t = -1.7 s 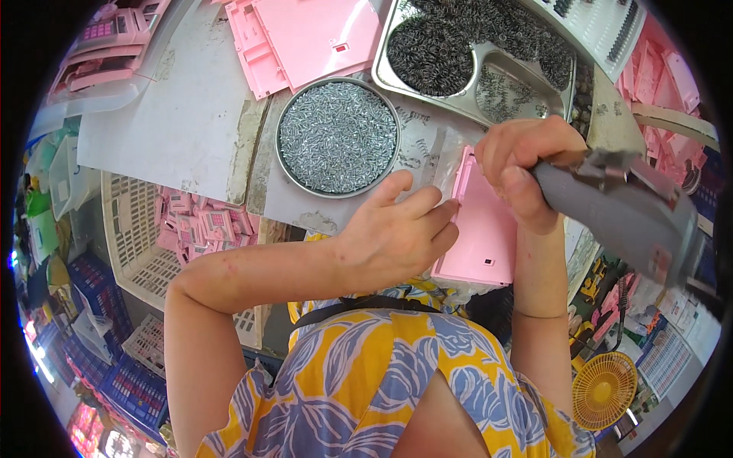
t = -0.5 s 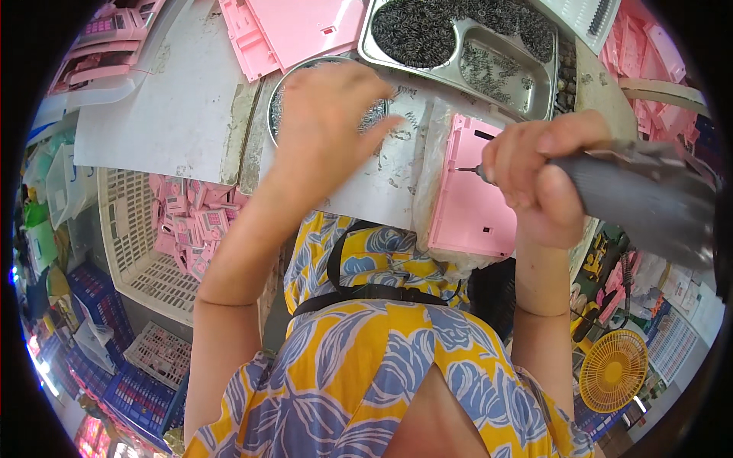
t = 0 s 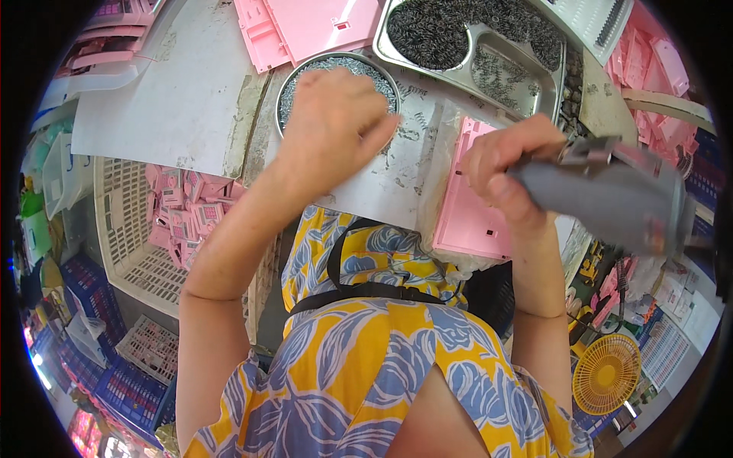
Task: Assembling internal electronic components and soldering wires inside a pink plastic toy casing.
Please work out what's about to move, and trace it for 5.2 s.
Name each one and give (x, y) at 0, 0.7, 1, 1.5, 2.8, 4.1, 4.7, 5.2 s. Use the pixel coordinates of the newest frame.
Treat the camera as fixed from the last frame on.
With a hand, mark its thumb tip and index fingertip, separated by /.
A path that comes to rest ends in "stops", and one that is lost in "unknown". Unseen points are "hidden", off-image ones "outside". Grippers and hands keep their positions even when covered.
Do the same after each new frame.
gray electric screwdriver: (598, 197) (612, 305) (581, 316) (659, 274) (659, 196) hidden (634, 131) (634, 131)
closed pink toy casing: (474, 195) (494, 198) (489, 196) (492, 210) hidden hidden hidden hidden
left hand: (389, 128)/(377, 126) (434, 219)/(455, 215) (419, 206)/(447, 208) (506, 166)/(519, 139) unknown
right hand: (492, 177)/(509, 156) (554, 333)/(566, 277) (482, 309)/(503, 282) (638, 305)/(648, 249) (646, 205)/(669, 171) (529, 202)/(536, 180) (521, 245)/(523, 230) (461, 283)/(476, 247)

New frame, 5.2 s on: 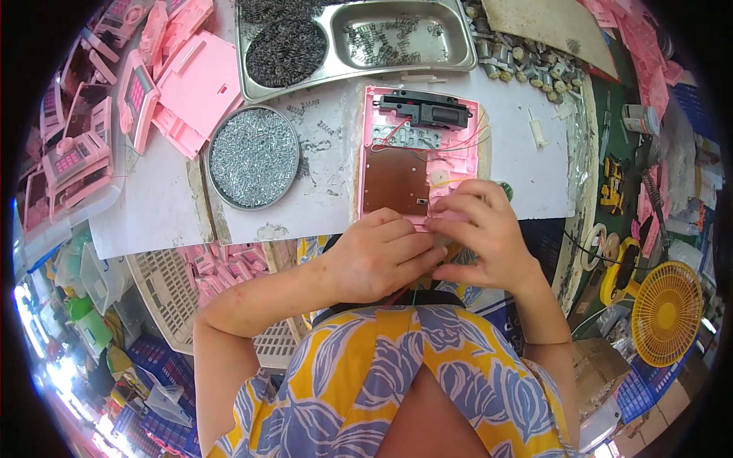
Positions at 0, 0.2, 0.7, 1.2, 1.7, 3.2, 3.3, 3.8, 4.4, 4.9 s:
white plastic latch bolt: (536, 131) (536, 131) (536, 131) (536, 131) (536, 131) (535, 130) (534, 130) (541, 139) (460, 226) (510, 192)
left hand: (414, 271)/(438, 253) (388, 245)/(392, 235) (366, 267)/(358, 263) (374, 239)/(377, 225) (380, 241)/(380, 228) (375, 214)/(376, 199) (389, 115)/(385, 108) (414, 19)/(415, 12) (433, 213)/(439, 204) (440, 188)/(434, 182)
right hand: (434, 270)/(435, 227) (431, 259)/(428, 220) (379, 237)/(382, 226) (543, 102)/(545, 96) outside (540, 145)/(553, 133) (538, 143)/(549, 133) (537, 152)/(546, 134) (476, 233)/(478, 206) (516, 199)/(514, 179)

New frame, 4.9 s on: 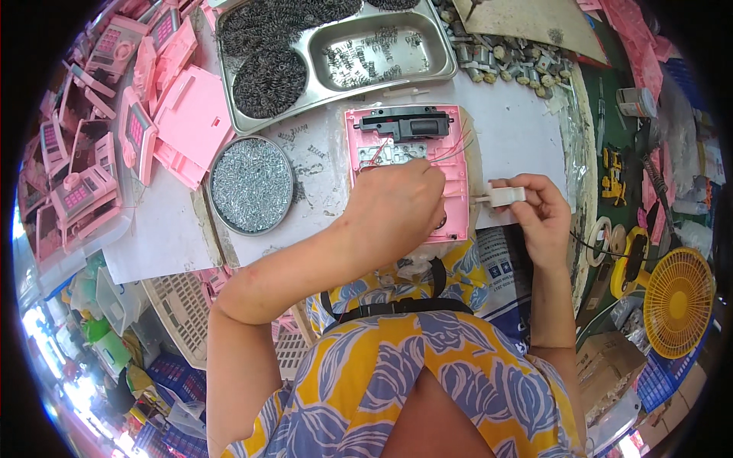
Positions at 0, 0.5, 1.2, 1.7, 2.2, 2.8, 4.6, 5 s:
white plastic latch bolt: (503, 197) (448, 189) stops
small silver motor: hidden hidden hidden (526, 113) (494, 142) (553, 147) (498, 198) (477, 218)
left hand: (432, 199)/(426, 194) (417, 225)/(420, 215) (413, 227)/(423, 211) (439, 200)/(433, 181) (489, 159)/(486, 142) outside (427, 179)/(434, 172) (430, 241)/(440, 225)
right hand: (511, 203)/(507, 183) (475, 201)/(472, 179) (509, 153)/(509, 135) (517, 126)/(530, 104) (510, 157)/(507, 133) (561, 167)/(562, 167) (505, 210)/(497, 185) (477, 237)/(477, 189)

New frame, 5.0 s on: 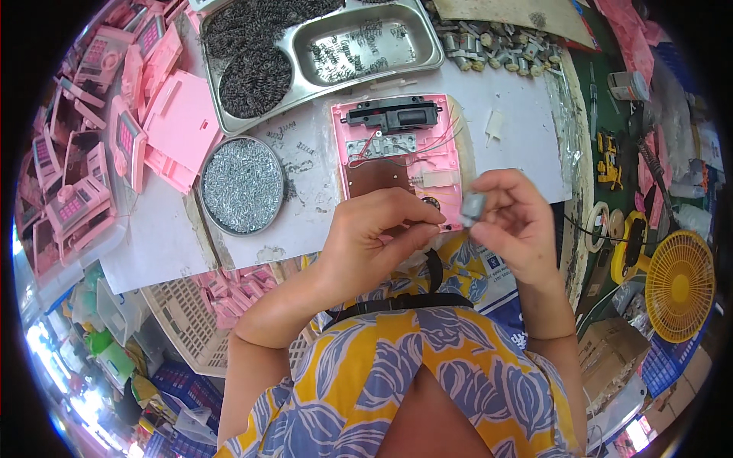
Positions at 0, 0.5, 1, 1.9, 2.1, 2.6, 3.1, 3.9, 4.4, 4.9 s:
small silver motor: (472, 207) (448, 213) (452, 235) (462, 206) (482, 200) (443, 153) (438, 145) stops
left hand: (425, 234)/(434, 216) (431, 236)/(430, 197) (422, 236)/(425, 224) (415, 187)/(416, 173) (430, 157)/(427, 141) (382, 159)/(374, 154) (391, 151)/(384, 143) (351, 168)/(346, 158) (429, 167)/(434, 164) (427, 161)/(427, 153)
right hand: (473, 227)/(471, 178) (448, 238)/(448, 186) (446, 252)/(450, 222) (458, 222)/(464, 187) (482, 215)/(483, 180) (449, 163)/(448, 145) (448, 157)/(449, 134) (444, 167)/(444, 159) (477, 176)/(479, 164) (656, 179)/(656, 184)

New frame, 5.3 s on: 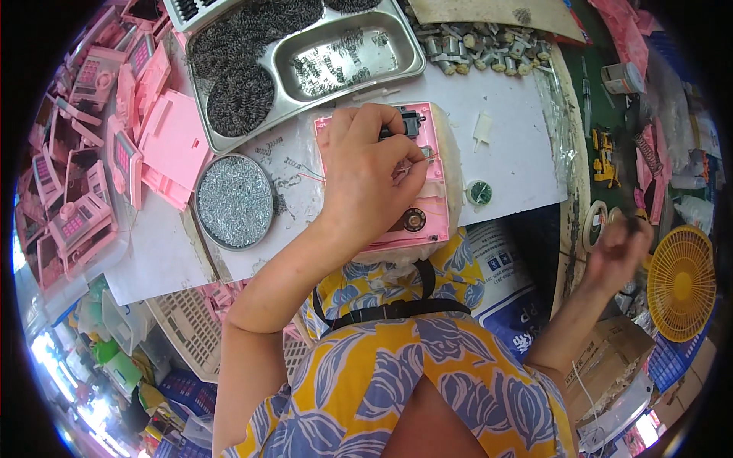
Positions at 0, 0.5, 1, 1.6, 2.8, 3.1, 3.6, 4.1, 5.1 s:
black-handled soldering iron: (631, 226) (510, 209) (500, 214) (523, 210) (502, 204) (511, 207) (525, 200) (481, 145) (493, 191)
left hand: (411, 167)/(409, 158) (412, 168)/(409, 161) (413, 168)/(412, 158) (414, 166)/(411, 156) (419, 161)/(416, 155) (420, 160)/(415, 154) (344, 193)/(333, 172) (398, 163)/(392, 157) (381, 156)/(371, 157)
right hand: (634, 232)/(632, 222) (508, 217)/(518, 200) (494, 223)/(505, 207) (515, 219)/(529, 202) (496, 212)/(507, 196) (503, 215)/(515, 198) (518, 208)/(531, 193) (457, 180)/(469, 126) (482, 199)/(500, 173)

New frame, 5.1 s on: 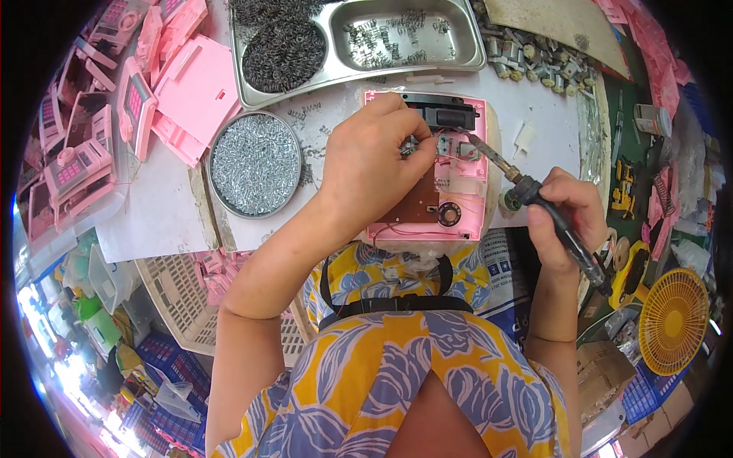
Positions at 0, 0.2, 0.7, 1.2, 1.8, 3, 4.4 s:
black-handled soldering iron: (536, 202) (524, 200) (516, 195) (516, 198) (512, 193) (543, 200) (553, 254)
left hand: (428, 143)/(418, 142) (425, 142)/(417, 140) (425, 143)/(415, 140) (425, 143)/(414, 140) (425, 137)/(415, 134) (422, 135)/(415, 132) (444, 200)/(450, 194)
right hand: (525, 207)/(546, 185) (511, 207)/(530, 187) (500, 200)/(519, 184) (500, 203)/(519, 187) (495, 197)/(511, 179) (530, 206)/(549, 190) (546, 256)/(561, 243)

